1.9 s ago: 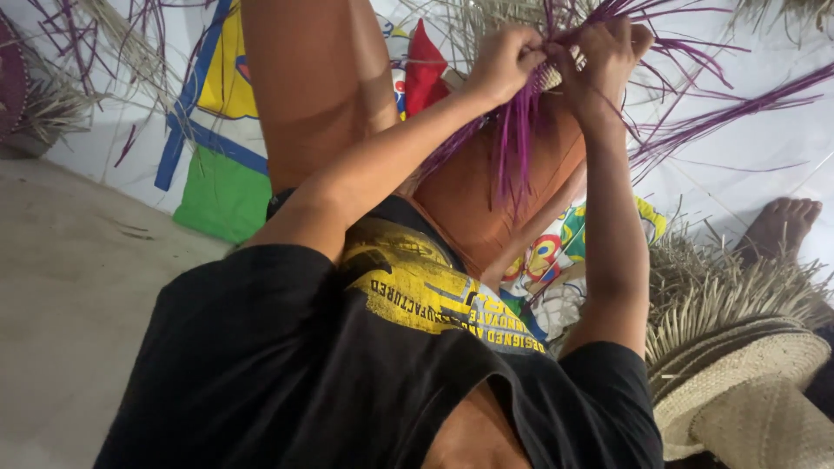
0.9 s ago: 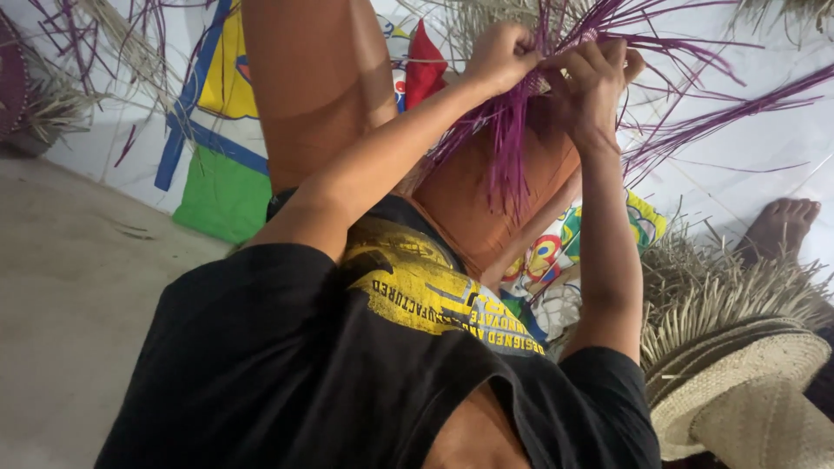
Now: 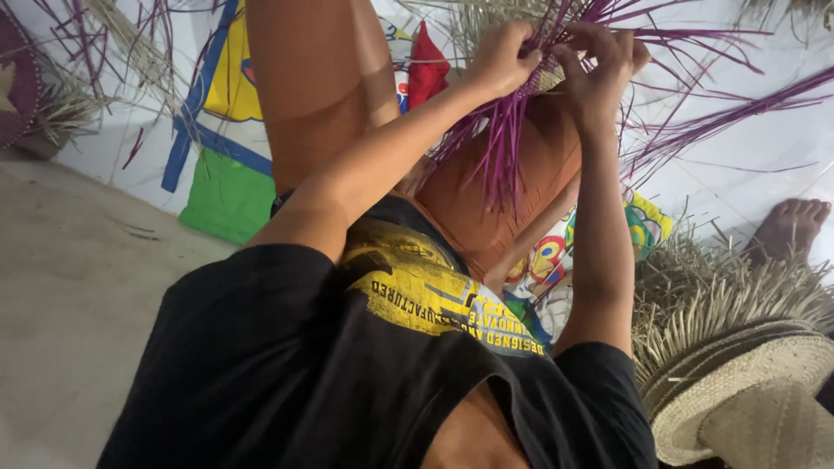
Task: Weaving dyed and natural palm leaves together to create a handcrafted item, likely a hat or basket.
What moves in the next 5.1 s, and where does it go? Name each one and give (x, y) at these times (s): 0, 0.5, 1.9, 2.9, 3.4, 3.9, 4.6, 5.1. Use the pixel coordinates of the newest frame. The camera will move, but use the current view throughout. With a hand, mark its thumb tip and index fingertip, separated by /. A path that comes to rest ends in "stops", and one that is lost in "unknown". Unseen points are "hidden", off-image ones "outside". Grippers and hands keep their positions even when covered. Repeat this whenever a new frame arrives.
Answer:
left hand: (536, 53)/(534, 56) (535, 53)/(531, 58) (539, 53)/(539, 54) (533, 65)/(524, 66) (518, 64)/(518, 56) (514, 65)/(515, 60) (518, 55)/(520, 54) (523, 56)/(527, 62)
right hand: (552, 47)/(560, 38) (546, 60)/(553, 52) (547, 57)/(560, 55) (521, 73)/(527, 65) (542, 77)/(540, 82) (543, 79)/(541, 86) (529, 73)/(537, 52) (527, 64)/(533, 57)

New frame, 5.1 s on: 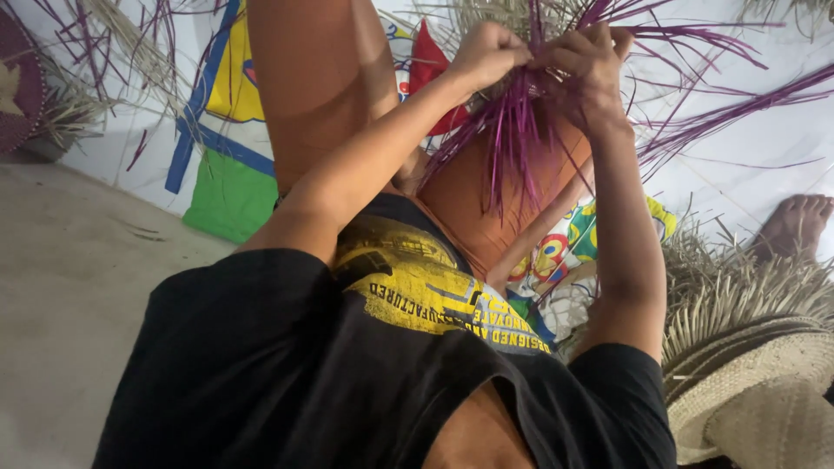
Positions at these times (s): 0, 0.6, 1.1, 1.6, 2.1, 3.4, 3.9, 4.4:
purple and natural palm-leaf weaving: (541, 69) (544, 64) (542, 65) (544, 63) (543, 62) (547, 58) (550, 56) (551, 52)
left hand: (521, 56)/(526, 62) (525, 47)/(529, 45) (531, 51)/(532, 51) (527, 52)/(524, 54) (529, 48)/(522, 56) (530, 56)/(520, 61) (535, 52)/(527, 56) (537, 61)/(533, 56)
right hand: (525, 64)/(531, 57) (536, 50)/(543, 39) (541, 59)/(539, 51) (533, 65)/(536, 57) (535, 66)/(539, 60) (539, 60)/(543, 60) (543, 54)/(551, 56) (576, 77)/(586, 101)

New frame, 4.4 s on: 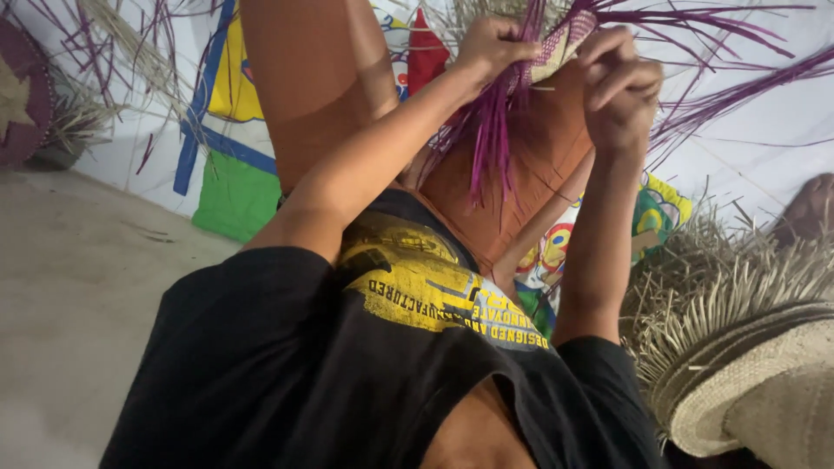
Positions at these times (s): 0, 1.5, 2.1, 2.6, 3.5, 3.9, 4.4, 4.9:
purple and natural palm-leaf weaving: (553, 48) (545, 60) (550, 65) (549, 63) (538, 64) stops
left hand: (538, 58)/(534, 52) (548, 45)/(507, 61) (510, 64)/(514, 51) (510, 64)/(512, 60) (516, 54)/(519, 58) (528, 41)/(516, 37) (524, 49)/(527, 47) (525, 53)/(527, 55)
right hand: (576, 73)/(586, 97) (551, 57)/(556, 56) (544, 69)/(537, 75) (548, 72)/(541, 78) (530, 67)/(529, 63) (532, 46)/(544, 40) (535, 43)/(549, 34) (537, 52)/(540, 47)

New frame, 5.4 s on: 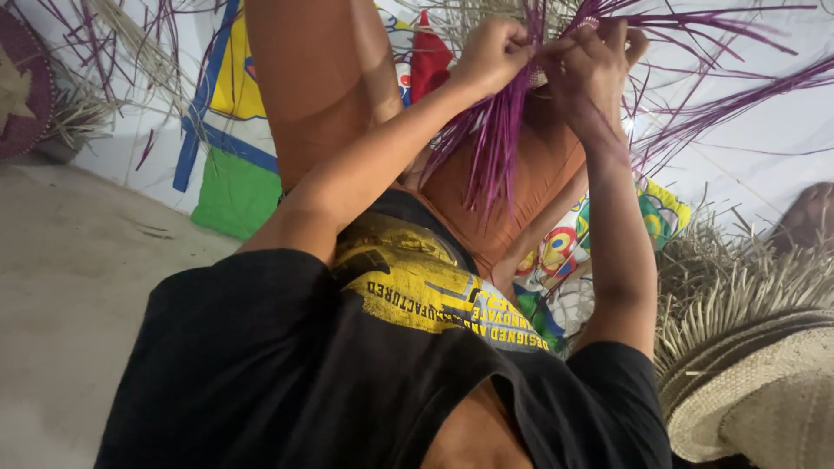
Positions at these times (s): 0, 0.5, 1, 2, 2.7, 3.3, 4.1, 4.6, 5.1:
left hand: (529, 53)/(526, 54) (533, 47)/(521, 52) (531, 48)/(522, 49) (532, 42)/(522, 46) (539, 46)/(523, 44) (532, 52)/(531, 43) (539, 41)/(521, 47) (509, 55)/(507, 45) (511, 51)/(505, 47)
right hand: (540, 53)/(543, 50) (541, 61)/(540, 56) (538, 66)/(536, 57) (534, 59)/(534, 58) (546, 45)/(555, 36) (549, 55)/(547, 44) (548, 46)/(553, 42) (540, 65)/(534, 74) (540, 66)/(534, 75)

